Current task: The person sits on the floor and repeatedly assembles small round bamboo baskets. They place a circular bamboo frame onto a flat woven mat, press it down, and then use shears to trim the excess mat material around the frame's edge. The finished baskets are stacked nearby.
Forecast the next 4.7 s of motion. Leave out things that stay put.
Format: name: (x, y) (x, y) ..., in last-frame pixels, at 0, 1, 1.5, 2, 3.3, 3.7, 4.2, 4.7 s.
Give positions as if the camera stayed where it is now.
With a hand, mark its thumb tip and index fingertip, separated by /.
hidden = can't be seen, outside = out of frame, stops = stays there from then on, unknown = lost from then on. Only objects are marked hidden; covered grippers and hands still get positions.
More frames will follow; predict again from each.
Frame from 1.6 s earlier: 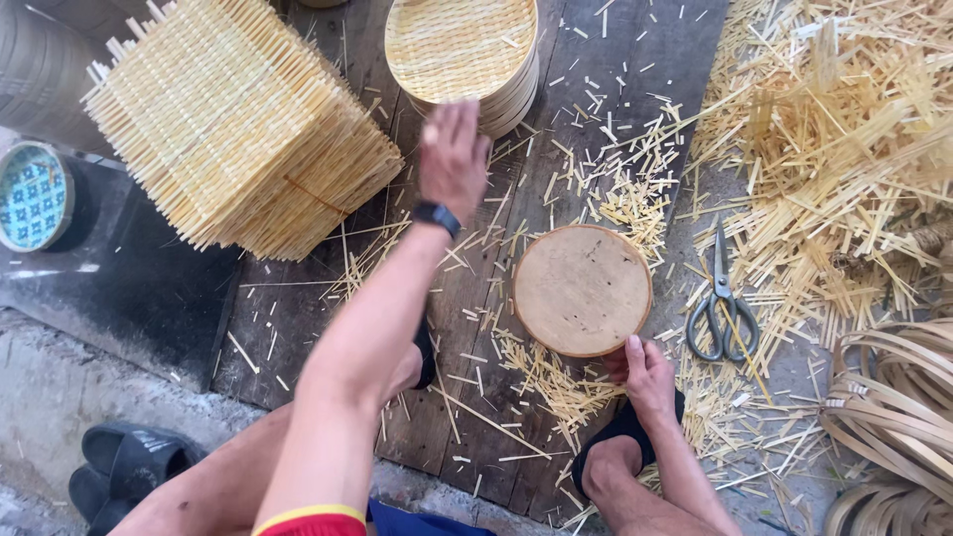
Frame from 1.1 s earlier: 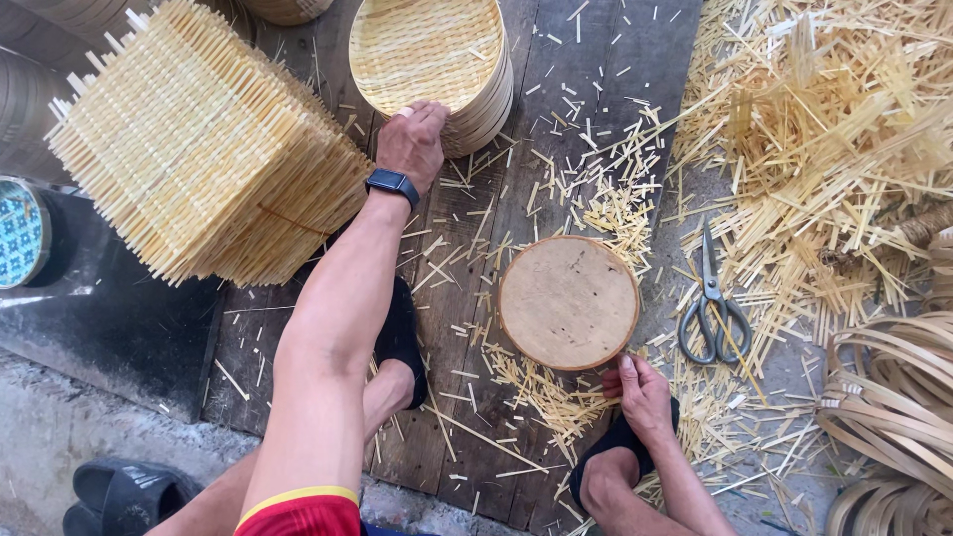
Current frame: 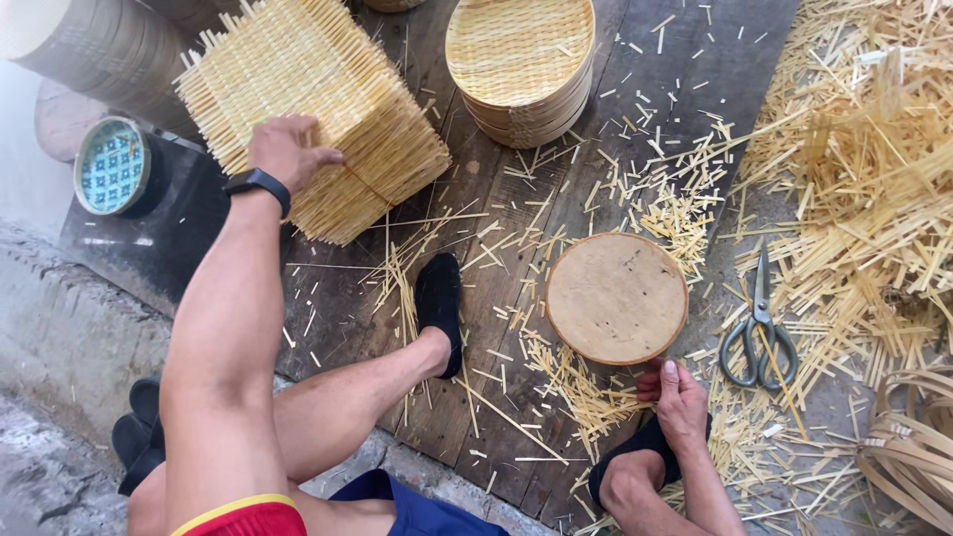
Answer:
woven bamboo mat: (283, 82) (292, 80) (632, 278) (619, 283) (634, 290) stops
left hand: (338, 154)/(310, 144) (282, 147)/(294, 118) (566, 343)/(604, 332) (553, 269)/(544, 253) (532, 226)/(522, 212) (537, 229)/(529, 215) (536, 229)/(530, 217) (619, 245)/(618, 227)
right hand: (667, 362)/(649, 361) (677, 365)/(658, 364) (715, 332)/(690, 319) (668, 321)/(680, 314) outside outside outside outside

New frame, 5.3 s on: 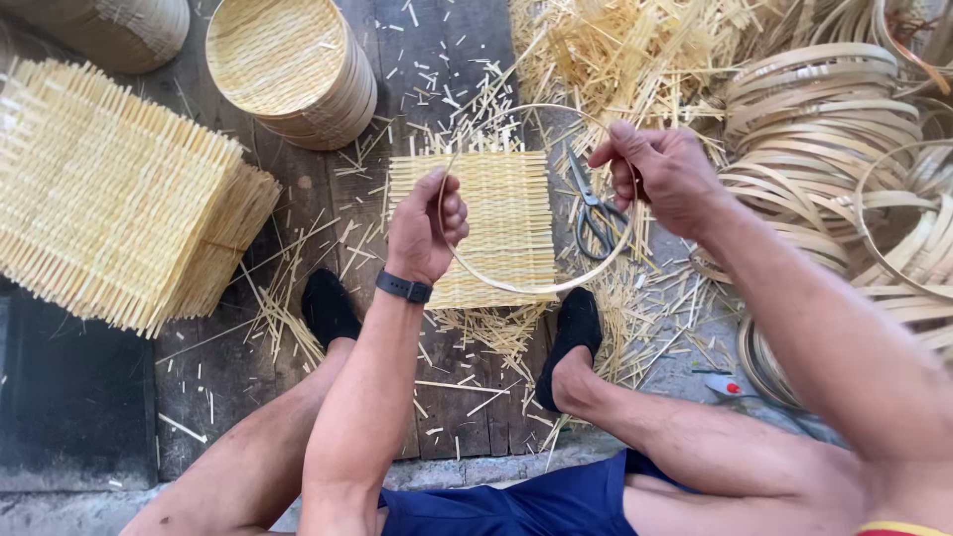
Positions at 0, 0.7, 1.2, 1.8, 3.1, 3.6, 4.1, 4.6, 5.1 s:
woven bamboo mat: (479, 228) (479, 228) (479, 228) (479, 228) (500, 193) (495, 203) (493, 219) stops
thin bamboo hoop: (539, 198) (494, 213) (486, 227) (489, 225) (492, 221) (495, 209) (491, 222) stops
left hand: (433, 168)/(449, 184) (401, 173)/(414, 199) (423, 224)/(416, 213) (429, 226)/(420, 221) (491, 162)/(488, 152) (492, 147)/(491, 147) (493, 149)/(479, 169) (487, 145)/(477, 167) (471, 152)/(463, 182)
right hand: (619, 128)/(604, 164) (579, 160)/(571, 197) (546, 217)/(550, 203) (550, 216)/(557, 208) (465, 281)/(468, 223) (505, 165)/(495, 150) (519, 155)/(520, 174) (516, 150)/(518, 171) (508, 149)/(506, 146)

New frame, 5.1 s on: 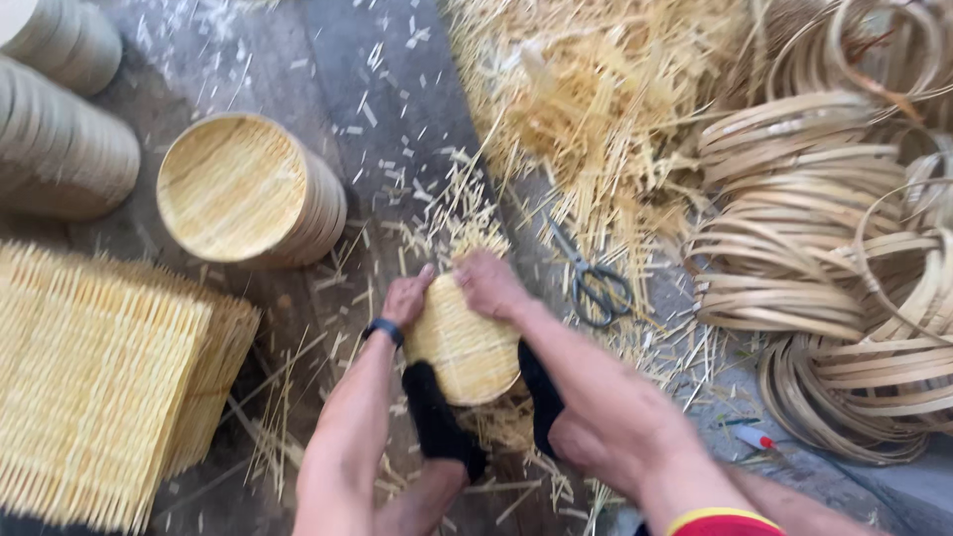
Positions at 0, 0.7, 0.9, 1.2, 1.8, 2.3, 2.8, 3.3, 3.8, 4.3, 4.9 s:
round wooden mold: hidden (467, 363) (449, 362) (451, 358) (468, 348) (477, 354) (479, 365) (475, 369) (486, 376) (474, 366) (466, 368)
woven bamboo mat: (463, 337) (465, 363) (453, 361) (451, 358) (464, 350) (472, 361) (469, 365) (469, 370) (478, 377) (468, 370) (463, 369)
thin bamboo hoop: (463, 338) (466, 366) (450, 365) (449, 361) (465, 352) (472, 361) (470, 369) (470, 373) (478, 378) (468, 370) (463, 370)
metal shears: (588, 275) (588, 275) (588, 275) (571, 310) (544, 334) (529, 320) (546, 321) (545, 319) (527, 321) (520, 317) (540, 321)
left hand: (427, 271)/(425, 296) (438, 420)/(448, 399) (418, 403)/(406, 374) (475, 367)/(418, 328) (492, 367)/(445, 320) (507, 367)/(463, 322) (498, 396)/(490, 338) (497, 392)/(446, 339) (488, 411)/(477, 341) (484, 401)/(444, 351) (496, 396)/(454, 346)
right hand: (460, 275)/(459, 267) (598, 333)/(604, 321) (587, 338)/(602, 306) (584, 349)/(593, 323) (555, 357)/(572, 327) (554, 330)/(571, 316) (564, 320)/(574, 313) (561, 326)/(574, 310) (557, 322)/(564, 306) (550, 332)/(560, 308) (554, 321)/(565, 306)

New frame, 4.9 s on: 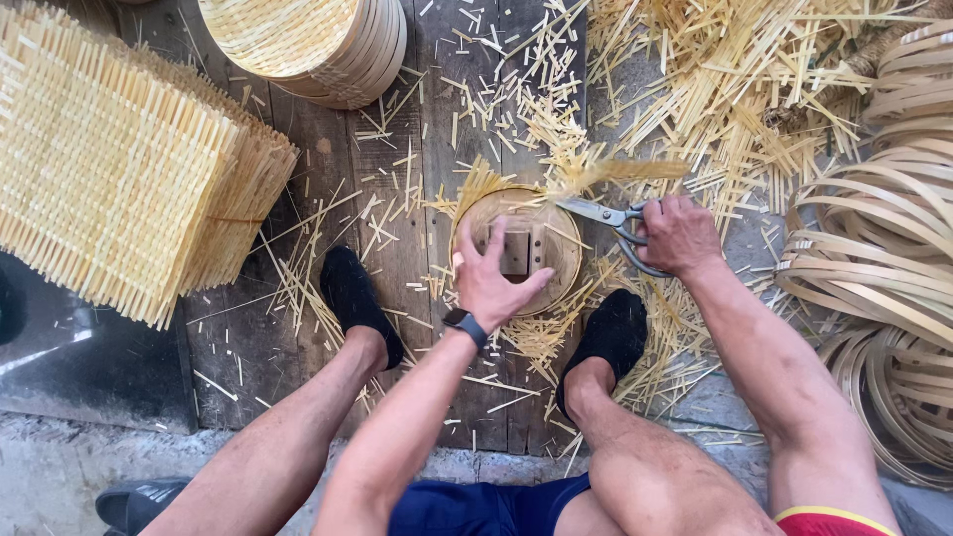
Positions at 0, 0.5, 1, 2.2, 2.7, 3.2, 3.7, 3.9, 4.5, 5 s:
round wooden mold: (520, 249) (530, 253) (527, 258) (535, 258) (531, 260) (530, 260) (529, 241) (521, 233) (572, 254) (642, 258)
woven bamboo mat: (515, 249) (521, 253) (519, 257) (532, 261) (529, 263) (531, 260) (530, 240) (519, 225) (505, 226) (485, 229)
thin bamboo hoop: (515, 250) (521, 253) (519, 257) (532, 261) (529, 263) (531, 260) (530, 240) (519, 225) (508, 227) (488, 231)
metal shears: (616, 220) (594, 216) (598, 218) (608, 191) stops
left hand: (542, 286)/(513, 222) (543, 287)/(505, 208) (523, 304)/(541, 220) (531, 198)/(523, 194) (483, 215)/(475, 210) (471, 248)/(468, 245) (494, 282)/(500, 283) (477, 268)/(476, 265) (444, 201)/(460, 216) (547, 263)/(527, 228)
right hand: (632, 225)/(652, 211) (618, 230)/(648, 207) (624, 240)/(645, 208) (584, 245)/(591, 238) (583, 269)/(590, 265) (588, 273)/(586, 270) (569, 279)/(570, 276) (559, 282)/(605, 238) (605, 273)/(606, 221) (691, 285)/(667, 245)

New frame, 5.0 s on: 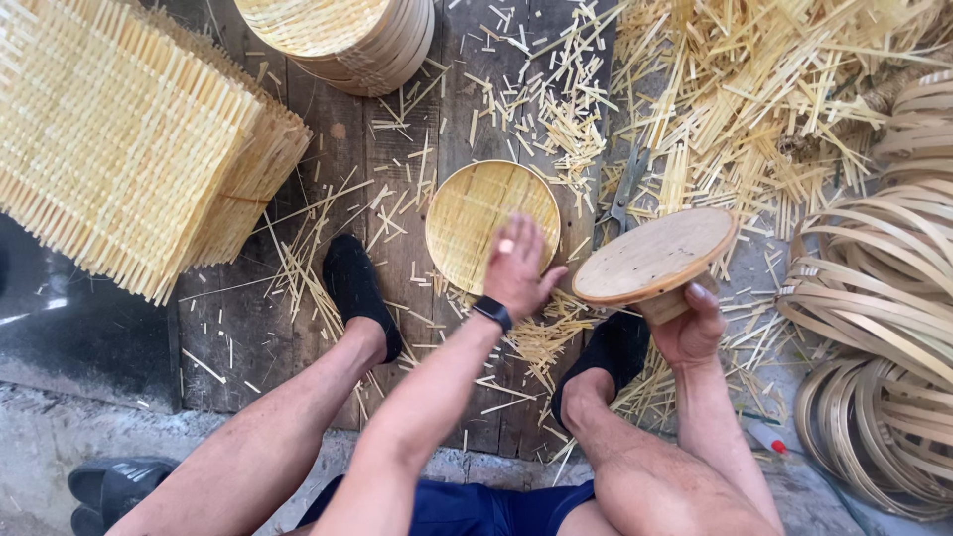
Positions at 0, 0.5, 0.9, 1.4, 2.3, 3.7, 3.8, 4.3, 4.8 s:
round wooden mold: (655, 261) (630, 263) (621, 262) (590, 273) (518, 244) (453, 319) (453, 319) hidden hidden
woven bamboo mat: (490, 225) outside outside outside outside stops
thin bamboo hoop: (493, 228) outside outside outside outside stops
woven bamboo mat: (119, 137) (119, 137) (119, 137) (119, 137) (119, 137) (233, 87) (484, 145) (539, 224) (535, 226)
left hand: (549, 263)/(531, 228) (386, 104)/(406, 84) (322, 47)/(340, 28) (328, 47)/(342, 26) (493, 199)/(492, 214) (273, 218)/(265, 168) (458, 260)/(486, 240) (472, 226)/(450, 205) (459, 201)/(419, 167)
right hand: (692, 292)/(670, 253) (679, 291)/(662, 255) (675, 291)/(661, 258) (649, 297)/(635, 260) (603, 239)/(571, 219) (657, 245)/(623, 240) (662, 242)/(622, 232) (596, 253)/(612, 235) (798, 247)/(838, 242)

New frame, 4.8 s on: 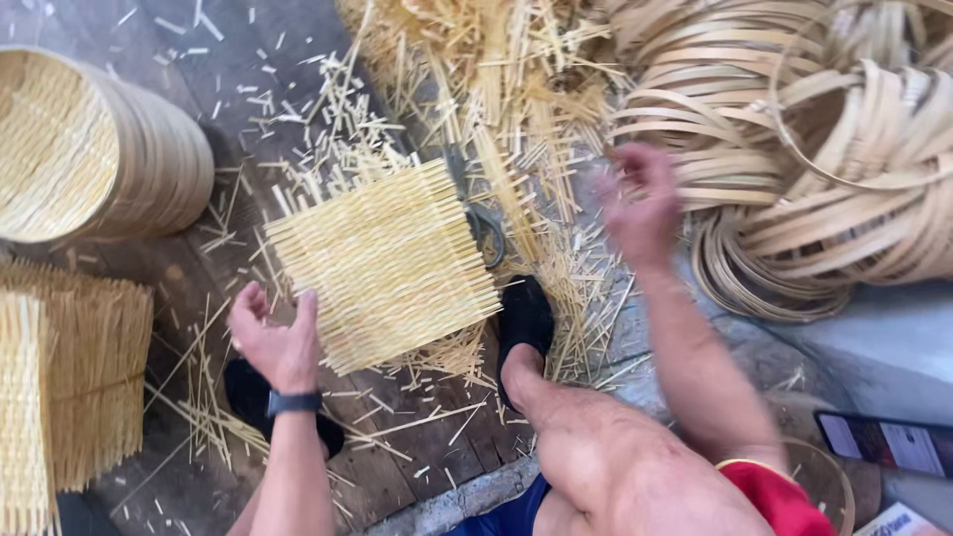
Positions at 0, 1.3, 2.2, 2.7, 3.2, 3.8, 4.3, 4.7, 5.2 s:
woven bamboo mat: (384, 264) (384, 264) (384, 264) (384, 264) (384, 264) (384, 264) (412, 268) stops
thin bamboo hoop: (871, 97) (372, 286) (400, 269) (406, 269) (412, 270) (411, 272) (423, 272) stops
left hand: (309, 291)/(253, 284) (216, 304)/(251, 314) (320, 291)/(315, 285) (340, 294)/(330, 289) (345, 294)/(335, 291) (345, 294)/(338, 291) (384, 219)/(383, 206) (384, 219)/(379, 206) (381, 218)/(381, 216)
right hand: (592, 179)/(615, 161) (427, 234)/(418, 219) (456, 242)/(458, 234) (464, 247)/(466, 237) (468, 244)/(472, 237) (462, 252)/(469, 237) (411, 332)/(376, 295) (417, 353)/(380, 294) (413, 346)/(378, 298)

